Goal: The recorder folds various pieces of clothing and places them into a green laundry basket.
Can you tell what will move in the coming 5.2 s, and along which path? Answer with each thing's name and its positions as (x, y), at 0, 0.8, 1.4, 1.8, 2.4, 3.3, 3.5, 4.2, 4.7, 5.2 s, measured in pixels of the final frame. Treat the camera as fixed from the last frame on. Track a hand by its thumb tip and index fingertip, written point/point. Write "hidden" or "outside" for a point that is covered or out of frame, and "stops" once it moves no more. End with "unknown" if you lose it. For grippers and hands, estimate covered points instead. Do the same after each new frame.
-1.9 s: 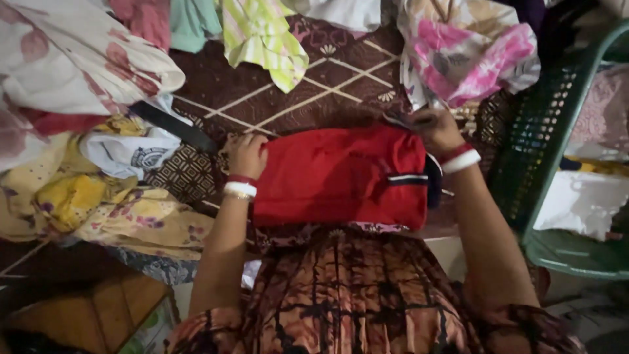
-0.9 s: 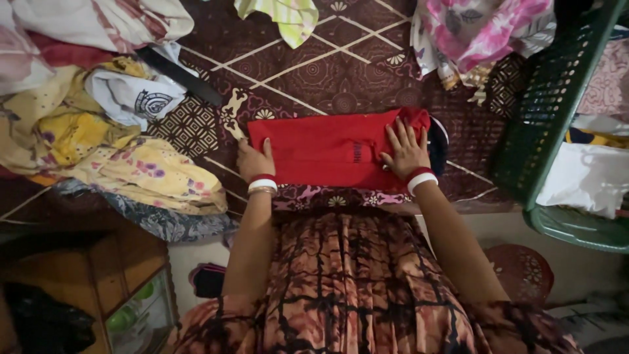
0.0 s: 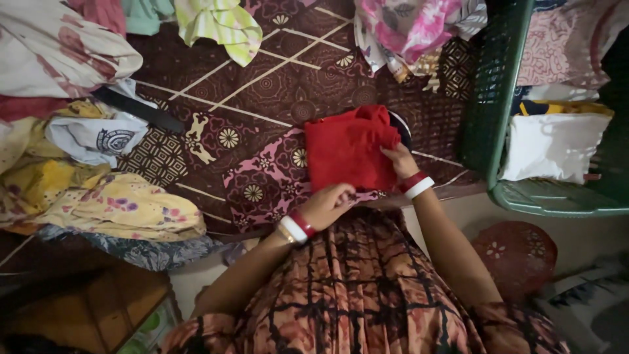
red polo shirt with navy collar: (352, 151) (361, 154) (367, 130) (362, 135) (363, 135) (362, 131) (361, 133) (365, 133) (364, 135) (351, 141)
left hand: (351, 203)/(352, 192) (372, 131)/(370, 118) (313, 164)/(328, 147) (346, 170)/(335, 151) (367, 162)/(374, 159) (388, 148)/(377, 150) (389, 146)/(380, 144) (346, 171)/(348, 163) (327, 140)/(316, 134) (320, 144)/(323, 138)
right hand: (383, 149)/(379, 139) (392, 170)/(392, 163) (379, 195)/(382, 173) (379, 173)/(383, 160) (378, 190)/(380, 179) (375, 190)/(374, 188) (376, 189)/(373, 180) (372, 174)/(377, 172) (401, 150)/(410, 145) (378, 153)/(368, 154)

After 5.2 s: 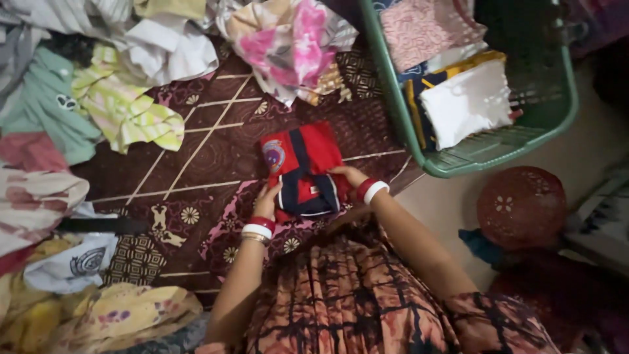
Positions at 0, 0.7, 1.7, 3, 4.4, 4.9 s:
red polo shirt with navy collar: (304, 169) (341, 182) (439, 50) (451, 24) stops
pink, blue and white striped top: hidden hidden outside outside (258, 67) (268, 199)
left hand: (279, 184)/(281, 176) (303, 175)/(298, 173) (415, 68)/(401, 47) (280, 156)/(238, 156) (284, 146)/(253, 126) (258, 172)/(247, 160)
right hand: (330, 170)/(323, 175) (388, 183)/(385, 178) (522, 16)/outside outside (274, 154)/(269, 142) (316, 167)/(317, 156)

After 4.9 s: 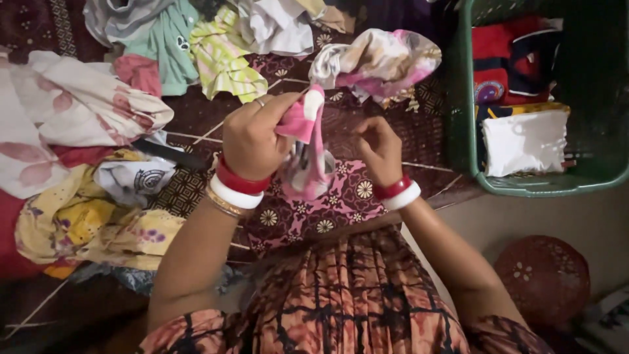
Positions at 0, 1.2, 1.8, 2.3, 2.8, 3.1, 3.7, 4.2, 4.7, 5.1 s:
pink, blue and white striped top: (305, 143) (269, 133) (279, 153) (286, 161) (296, 162) (296, 163) (288, 150) (296, 155) (292, 160) (292, 159)
left hand: (307, 107)/(300, 95) (124, 95)/(146, 94) (286, 65)/(294, 63) (273, 157)/(259, 143) (252, 228)/(242, 231) (242, 226)/(233, 227) (246, 191)/(244, 190) (227, 145)/(228, 127) (234, 176)/(230, 171) (236, 183)/(224, 179)
right hand: (351, 144)/(355, 134) (367, 136)/(357, 120) (366, 171)/(371, 158) (394, 189)/(395, 182) (391, 194)/(389, 187) (394, 187)/(392, 188) (369, 170)/(368, 164) (347, 115)/(337, 100) (359, 131)/(359, 128) (367, 160)/(362, 156)

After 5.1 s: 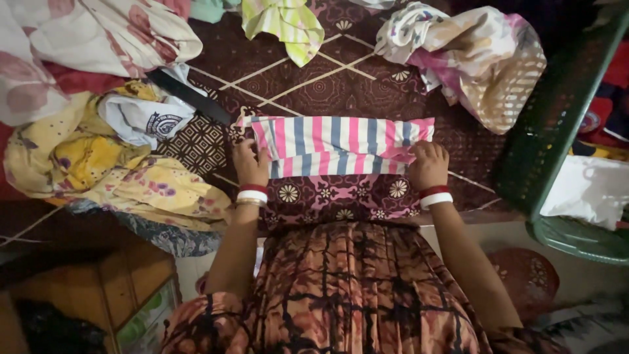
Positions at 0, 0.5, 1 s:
pink, blue and white striped top: (342, 146) (370, 150) (379, 156)
left hand: (268, 149)/(255, 142) (341, 151)/(329, 135) (361, 209)/(361, 194)
right hand: (415, 158)/(411, 153) (394, 161)/(375, 150) (407, 164)/(411, 149)

